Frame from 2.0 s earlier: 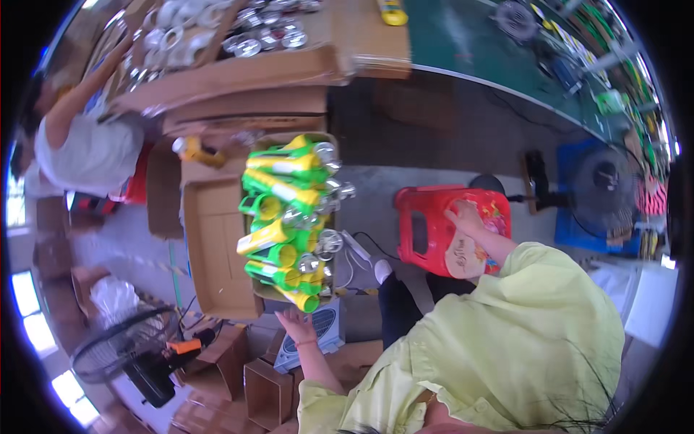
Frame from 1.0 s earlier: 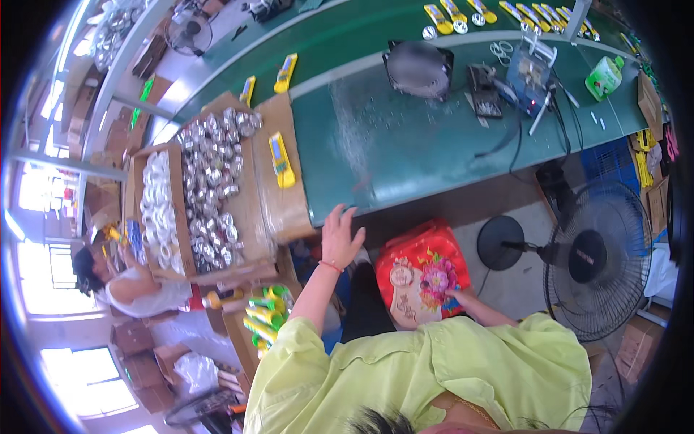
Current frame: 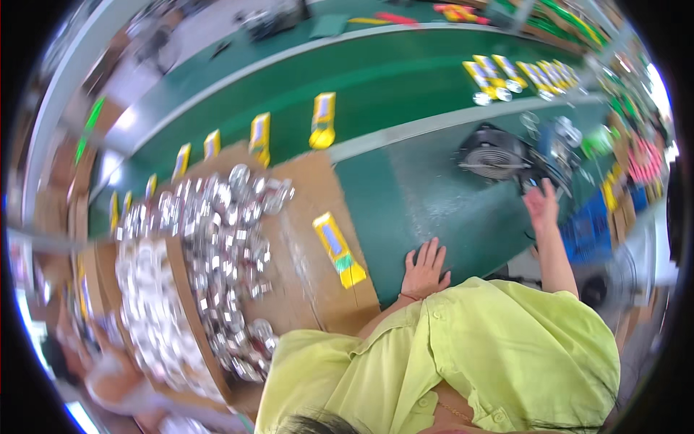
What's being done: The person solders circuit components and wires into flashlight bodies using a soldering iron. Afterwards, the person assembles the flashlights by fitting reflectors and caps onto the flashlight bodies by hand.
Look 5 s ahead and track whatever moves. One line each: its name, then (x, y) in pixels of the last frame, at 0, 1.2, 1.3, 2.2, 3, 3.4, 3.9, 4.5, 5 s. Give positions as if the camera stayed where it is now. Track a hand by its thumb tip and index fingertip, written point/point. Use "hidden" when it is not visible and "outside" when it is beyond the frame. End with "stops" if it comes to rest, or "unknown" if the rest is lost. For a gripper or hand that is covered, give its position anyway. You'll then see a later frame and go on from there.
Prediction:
soldering iron: (545, 174) (525, 215) (501, 229) (470, 251) (477, 247) (476, 250) (476, 248) (489, 222) (487, 214)
yellow flashlight body: (339, 250) (339, 250) (339, 250) (339, 250) (339, 250) (339, 250) (339, 250) (409, 237) (408, 102)
yellow flashlight body: (322, 119) (322, 119) (322, 119) (322, 119) (322, 119) (322, 119) (322, 119) (322, 119) (351, 107)
silver reflector with wires: hidden hidden (280, 272) (416, 281) (417, 281) (416, 280) (417, 280) (420, 280) (410, 128)
left hand: (445, 270)/(439, 245) (247, 277)/(240, 278) (277, 268)/(273, 267) (409, 264)/(406, 267) (408, 264)/(404, 263) (412, 263)/(406, 263) (409, 259)/(402, 262) (407, 264)/(401, 267) (355, 123)/(339, 109)
right hand: (545, 180)/(542, 182) (516, 216)/(517, 209) (489, 230)/(489, 223) (453, 254)/(454, 249) (468, 248)/(467, 241) (464, 254)/(463, 247) (462, 250)/(462, 246) (483, 225)/(483, 219) (480, 220)/(481, 215)

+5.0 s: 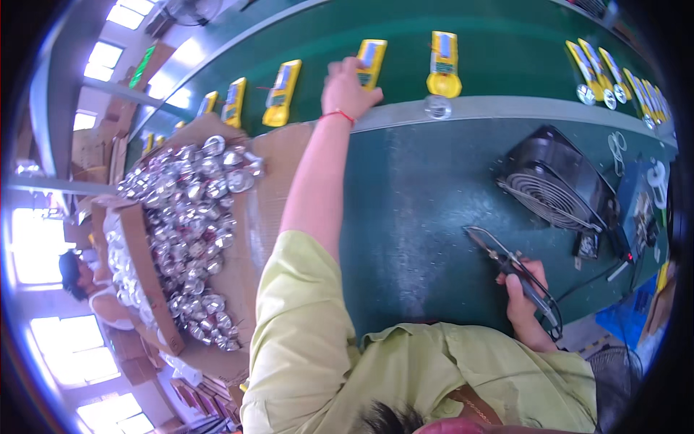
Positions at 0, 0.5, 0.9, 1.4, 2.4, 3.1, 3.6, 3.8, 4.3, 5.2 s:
soldering iron: (520, 277) (528, 272) (513, 289) (498, 312) (491, 312) (496, 315) (490, 318) (481, 312) (480, 309) (495, 307)
yellow flashlight body: (370, 63) (409, 256) stops
silver reflector with wires: hidden hidden (266, 219) (345, 320) (399, 322) (408, 330) (397, 324) (403, 321) stops
left hand: (380, 86)/(359, 65) (277, 184)/(270, 184) (265, 200)/(262, 204) (345, 291)/(342, 284) (399, 290)/(395, 293) (410, 303)/(402, 302) (395, 297)/(390, 296) (404, 294)/(400, 296) stops
right hand: (510, 278)/(516, 269) (520, 270)/(524, 262) (499, 285)/(504, 276) (484, 309)/(488, 295) (471, 309)/(477, 299) (480, 310)/(487, 299) (472, 314)/(479, 301) (462, 309)/(469, 299) (460, 305)/(465, 296) (482, 302)/(485, 292)

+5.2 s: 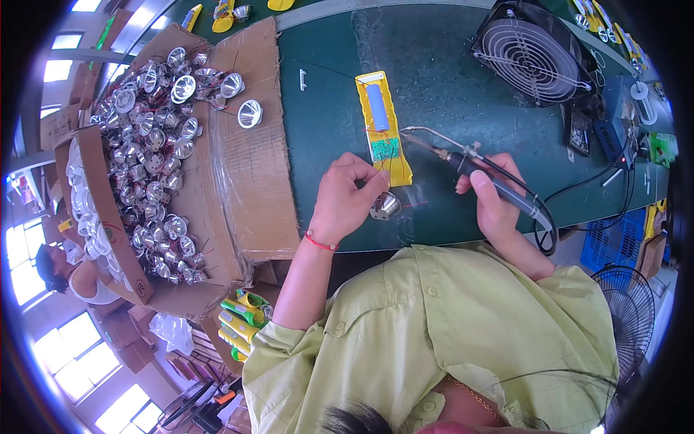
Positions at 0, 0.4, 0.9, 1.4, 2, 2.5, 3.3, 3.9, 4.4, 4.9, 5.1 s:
soldering iron: (491, 182) (504, 168) (503, 173) (501, 176) (505, 171) (492, 204) (493, 198) (482, 195) (499, 182) (513, 164) (506, 170)
yellow flashlight body: (383, 129) (383, 124) outside stops
yellow flashlight body: (281, 4) (281, 4) (281, 4) (358, 50) (394, 133) (394, 133) (394, 133) (394, 133) (394, 133) (382, 49) outside
yellow flashlight body: (224, 14) (224, 14) (224, 14) (224, 14) (224, 14) (224, 14) (224, 14) (224, 14) (224, 14) (224, 14) outside
silver reflector with wires: (385, 205) (384, 198) outside stops
silver reflector with wires: (249, 113) (249, 113) (249, 113) (249, 113) (262, 120) (385, 214) (388, 212) (391, 210) (390, 207) (394, 115) outside
blue cylindrical battery: hidden hidden outside (357, 41) (388, 112) (388, 112) (388, 112) (388, 112) (388, 112) (372, 34) outside
left hand: (384, 177)/(380, 184) (371, 171)/(371, 178) outside (379, 102)/(350, 72) (236, 106)/(241, 107) (385, 178)/(385, 184) (394, 175)/(387, 183) (390, 170)/(386, 178) (388, 168)/(386, 175) (378, 81)/(377, 92) outside/(250, 14)
right hand: (475, 175)/(476, 167) (493, 160)/(494, 153) (485, 162)/(489, 158) (481, 167)/(485, 162) (493, 166)/(497, 159) (467, 202)/(476, 191) (476, 194)/(481, 186) (459, 189)/(464, 183) (491, 176)/(491, 170) (498, 153)/(502, 151) (489, 161)/(496, 158)

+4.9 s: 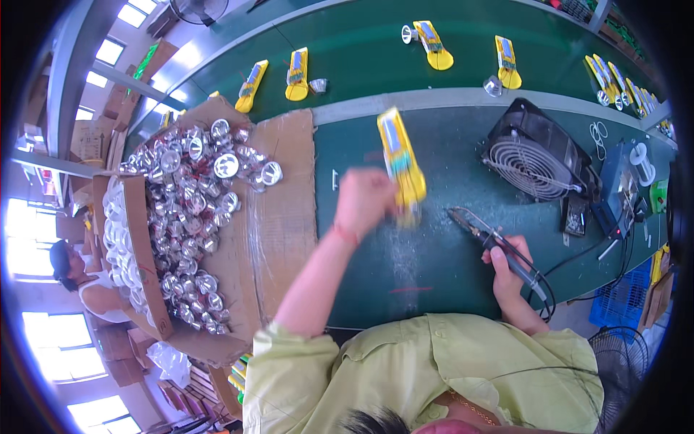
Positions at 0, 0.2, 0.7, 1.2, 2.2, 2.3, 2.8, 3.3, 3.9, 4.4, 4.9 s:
soldering iron: (509, 257) (502, 262) (502, 260) (498, 278) (454, 292) (452, 292) (459, 290) (455, 293) (448, 287) (466, 286) (525, 264)
yellow flashlight body: (401, 161) (411, 70) stops
yellow flashlight body: (297, 74) (296, 70) (358, 154) (384, 231) stops
silver reflector with wires: (408, 216) (449, 100) stops
silver reflector with wires: (318, 85) (318, 85) (366, 187) (379, 269) (360, 285) (360, 285) (359, 287) (352, 286) (361, 286) stops
blue cylindrical battery: (394, 136) (443, 47) stops
left hand: (396, 185)/(395, 194) (301, 80)/(285, 96) (349, 182)/(347, 186) (346, 267)/(350, 263) (367, 260)/(363, 259) (367, 261)/(363, 261) (367, 260)/(363, 259) (353, 263)/(352, 263) (366, 255)/(362, 256) (367, 254)/(363, 255) (386, 219)/(378, 206)
right hand: (495, 248)/(500, 245) (487, 256)/(494, 252) (488, 256)/(494, 253) (484, 273)/(490, 264) (431, 289)/(440, 281) (429, 287)/(439, 280) (440, 285)/(447, 277) (435, 289)/(442, 281) (424, 282)/(432, 274) (447, 281)/(454, 271) (517, 257)/(522, 253)

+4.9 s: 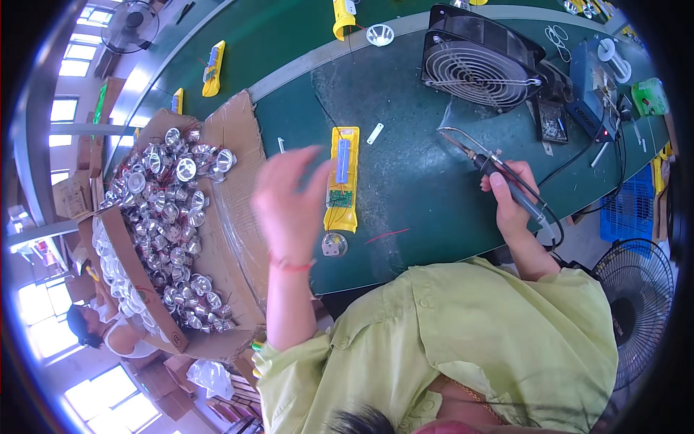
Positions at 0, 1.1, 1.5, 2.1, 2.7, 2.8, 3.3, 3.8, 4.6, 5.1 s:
soldering iron: (505, 181) (502, 186) (500, 185) (489, 193) (488, 196) (487, 196) (489, 195) (490, 193) (495, 192) (489, 193)
yellow flashlight body: (345, 17) (345, 17) (345, 17) (345, 17) (326, 20) (315, 23) (307, 12) (319, 18) (335, 17) (336, 16)
yellow flashlight body: (343, 179) (343, 179) (343, 179) (268, 46) (291, 5) stops
silver reflector with wires: (334, 244) (334, 244) (334, 244) (290, 85) hidden hidden hidden hidden hidden (296, 56)
small white plastic piece: (375, 132) (340, 135) (343, 135) hidden hidden hidden hidden hidden hidden hidden
blue cylindrical battery: hidden outside outside outside outside outside outside outside outside (340, 2)
left hand: (334, 168)/(323, 157) (329, 131)/(324, 135) (324, 128)/(311, 130) (275, 52)/(254, 34) outside outside outside outside outside/(327, 2) outside
right hand: (493, 176)/(498, 170) (485, 177)/(489, 172) (480, 178)/(484, 172) (469, 188)/(478, 181) (466, 194)/(480, 183) (467, 195)/(480, 183) (471, 195)/(485, 185) stops

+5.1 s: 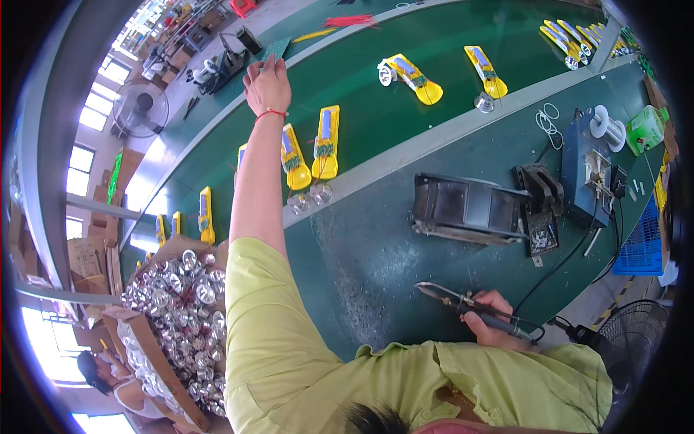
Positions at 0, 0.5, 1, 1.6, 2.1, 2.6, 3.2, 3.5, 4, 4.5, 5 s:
soldering iron: (479, 315) (481, 314) (487, 303) (485, 314) (482, 318) (474, 319) (475, 321) (475, 318) (479, 316) (484, 303) (440, 335)
yellow flashlight body: (326, 142) (326, 142) (326, 142) (326, 142) (326, 142) (326, 142) (326, 142) (353, 137) (363, 95) stops
yellow flashlight body: (242, 155) (242, 155) (242, 155) (242, 155) (242, 155) (242, 155) (242, 155) (242, 155) (242, 155) (319, 278) (342, 314)
small white plastic piece: (296, 295) (296, 295) (296, 295) (296, 295) (339, 128) (355, 104) (367, 101) (367, 101) hidden hidden hidden
blue cylindrical battery: (326, 125) (326, 125) (326, 125) (326, 125) (326, 125) (326, 125) (326, 125) (357, 120) (364, 80) stops
left hand: (287, 65)/(280, 60) (298, 88)/(276, 77) (282, 293)/(275, 288) (307, 295)/(304, 277) (332, 118)/(330, 115) (343, 99)/(336, 106) (341, 98)/(337, 100) (349, 119)/(337, 105) (320, 105)/(291, 96) (343, 291)/(318, 264) (254, 283)/(252, 285)
right hand: (464, 315)/(475, 307) (465, 315)/(476, 307) (474, 301)/(478, 293) (467, 312)/(472, 305) (461, 319)/(472, 309) (457, 323)/(469, 311) (456, 324)/(469, 311) (457, 322)/(469, 309) (464, 319)/(475, 309) (475, 304)/(480, 295) (420, 335)/(427, 325)

